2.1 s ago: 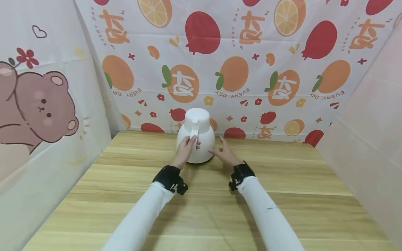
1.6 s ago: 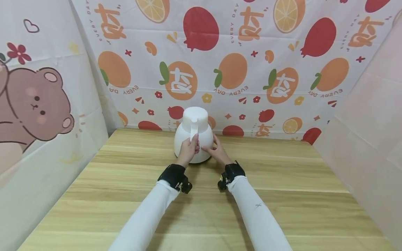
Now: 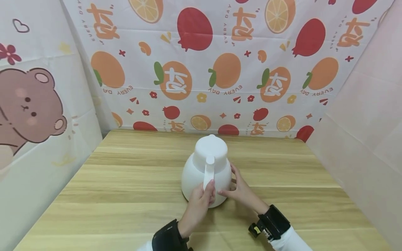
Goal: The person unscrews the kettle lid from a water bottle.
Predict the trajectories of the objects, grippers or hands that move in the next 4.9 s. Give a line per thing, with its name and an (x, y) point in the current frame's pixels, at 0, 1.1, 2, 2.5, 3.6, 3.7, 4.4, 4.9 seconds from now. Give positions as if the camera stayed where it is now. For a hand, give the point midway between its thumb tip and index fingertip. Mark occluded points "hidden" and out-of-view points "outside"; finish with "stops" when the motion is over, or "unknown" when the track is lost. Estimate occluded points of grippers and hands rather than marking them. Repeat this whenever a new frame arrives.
white kettle: (207, 179) (212, 187) stops
white kettle lid: (211, 147) (217, 155) stops
left hand: (204, 190) (217, 203) (218, 193) (216, 190) stops
right hand: (214, 176) (221, 184) (206, 164) (201, 164) (209, 167) (211, 166) (199, 155) (194, 155)

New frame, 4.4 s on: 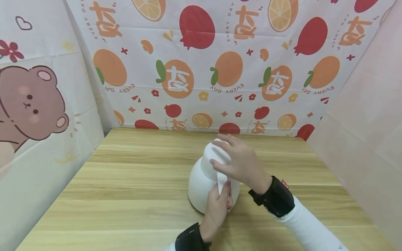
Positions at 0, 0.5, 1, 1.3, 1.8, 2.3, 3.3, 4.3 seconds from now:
right hand: (202, 153) (197, 153) (200, 158) (201, 160) (196, 153) (193, 154) (196, 150) (198, 158)

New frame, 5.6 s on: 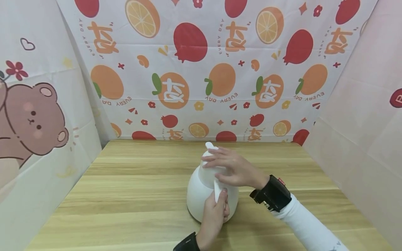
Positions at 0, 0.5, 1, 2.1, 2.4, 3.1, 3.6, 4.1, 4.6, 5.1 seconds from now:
right hand: (197, 169) (195, 160) (198, 165) (185, 166) (183, 166) (189, 170) (196, 173) (203, 176) (208, 179) (217, 179)

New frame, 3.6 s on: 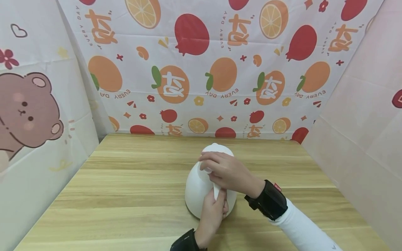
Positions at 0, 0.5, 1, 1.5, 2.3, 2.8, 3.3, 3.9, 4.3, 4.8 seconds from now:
right hand: (195, 170) (203, 173) (208, 176) (216, 176) (200, 162) (200, 163) (199, 163) (201, 163) (209, 165) (214, 163)

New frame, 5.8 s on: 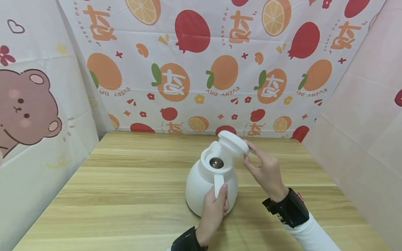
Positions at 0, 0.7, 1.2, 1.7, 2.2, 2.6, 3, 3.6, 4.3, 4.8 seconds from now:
white kettle lid: (233, 144) (249, 145) (256, 153) (261, 162) (261, 172) (261, 180) (261, 186) (260, 191) stops
right hand: (236, 150) (251, 152) (257, 158) (262, 168) (261, 176) (262, 184) (263, 191) (261, 195) (262, 198) (263, 198)

